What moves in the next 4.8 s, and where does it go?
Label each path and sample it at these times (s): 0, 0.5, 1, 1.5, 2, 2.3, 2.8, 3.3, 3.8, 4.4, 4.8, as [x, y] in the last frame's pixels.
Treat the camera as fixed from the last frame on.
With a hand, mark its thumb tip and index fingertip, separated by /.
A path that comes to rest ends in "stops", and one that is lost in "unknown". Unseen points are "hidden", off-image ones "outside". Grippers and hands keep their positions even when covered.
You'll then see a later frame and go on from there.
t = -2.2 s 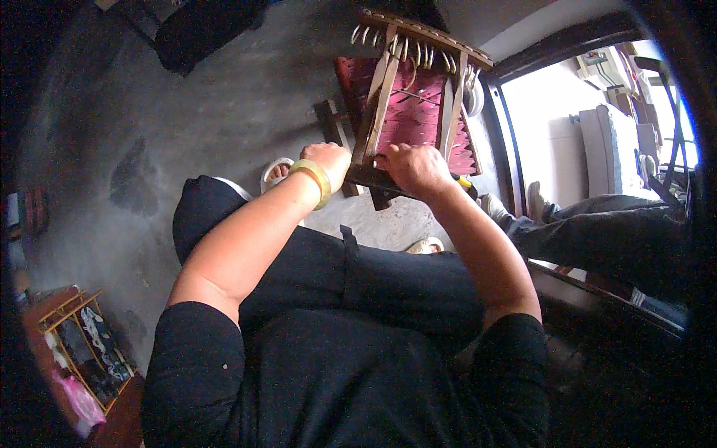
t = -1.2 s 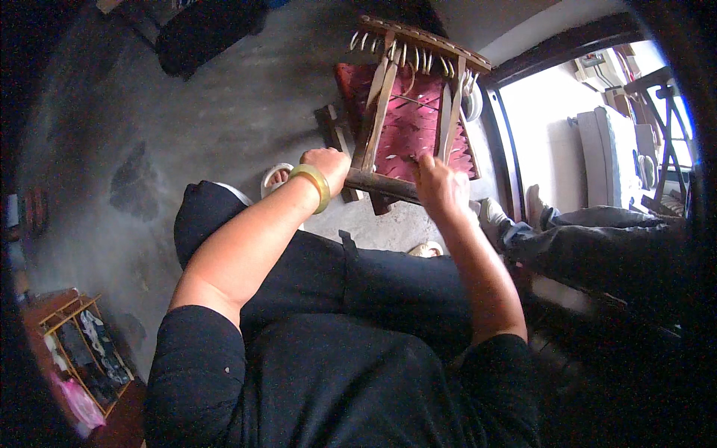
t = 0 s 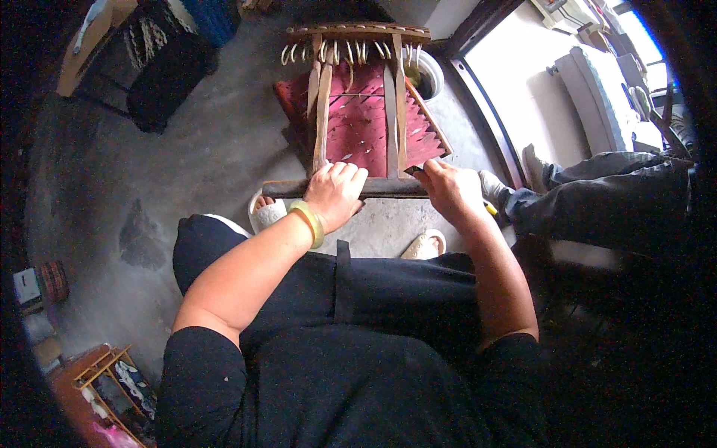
scraper knife with yellow and black handle: [470, 198] [466, 185] [461, 173] [459, 186] [446, 147] [444, 124] [447, 155] [427, 134] [440, 130] [421, 135] [444, 184]
left hand: [357, 202]/[363, 176] [358, 190]/[358, 181] [359, 193]/[360, 186] [360, 189]/[360, 186] [361, 193]/[360, 189] [363, 190]/[361, 187] [361, 191]/[361, 188] [363, 191]/[361, 189] [361, 191]/[361, 188] [351, 192]/[350, 191] [342, 189]/[344, 186]
right hand: [416, 173]/[430, 176] [403, 181]/[414, 176] [401, 165]/[410, 161] [405, 186]/[406, 179] [399, 136]/[402, 132] [399, 106]/[407, 104] [397, 140]/[404, 139] [399, 115]/[407, 116] [400, 106]/[406, 107] [397, 114]/[407, 118] [417, 146]/[424, 148]

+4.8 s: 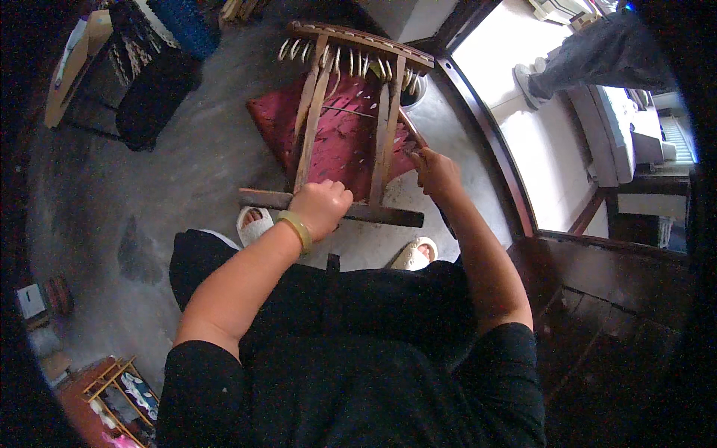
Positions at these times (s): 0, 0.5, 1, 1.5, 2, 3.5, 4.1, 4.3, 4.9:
scraper knife with yellow and black handle: [438, 196] [439, 180] [417, 196] [426, 175] [393, 176] [355, 92] [356, 85] [361, 86] [312, 87]
left hand: [336, 206]/[338, 204] [308, 200]/[314, 196] [314, 208]/[316, 201] [314, 207]/[316, 200] [354, 222]/[353, 184] [349, 103]/[337, 92] [352, 92]/[342, 85] [358, 93]/[348, 84] [310, 105]/[308, 84]
right hand: [411, 158]/[417, 159] [386, 161]/[397, 160] [362, 201]/[371, 195] [383, 159]/[388, 153] [382, 165]/[392, 179] [368, 199]/[374, 185] [359, 189]/[370, 181] [358, 189]/[372, 184] [385, 160]/[396, 134]

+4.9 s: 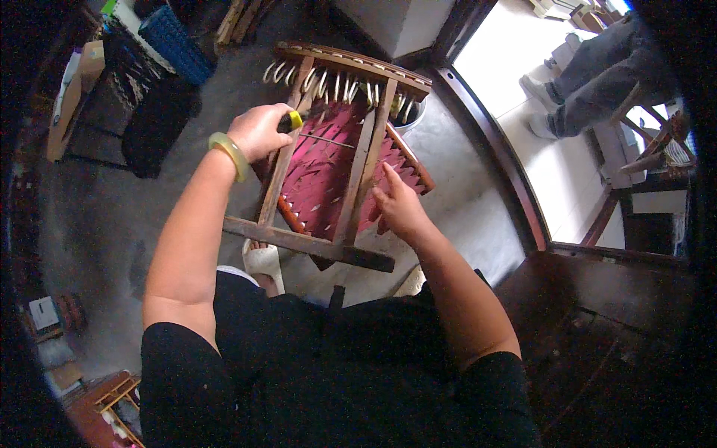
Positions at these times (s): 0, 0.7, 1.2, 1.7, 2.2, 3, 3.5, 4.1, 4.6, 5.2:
scraper knife with yellow and black handle: [292, 120] [303, 144] [311, 141] [338, 117] [341, 113] [336, 125] [331, 146] [327, 133] [337, 120] [330, 139]
left hand: [291, 140]/[289, 117] [302, 169]/[312, 137] [314, 157]/[315, 128] [343, 124]/[332, 119] [348, 120]/[334, 113] [344, 135]/[332, 122] [335, 157]/[325, 143] [335, 143]/[321, 132] [342, 129]/[328, 118] [332, 147]/[323, 134]
right hand: [374, 190]/[386, 161] [358, 184]/[370, 154] [376, 172]/[383, 154] [346, 216]/[362, 213] [340, 221]/[360, 213] stops

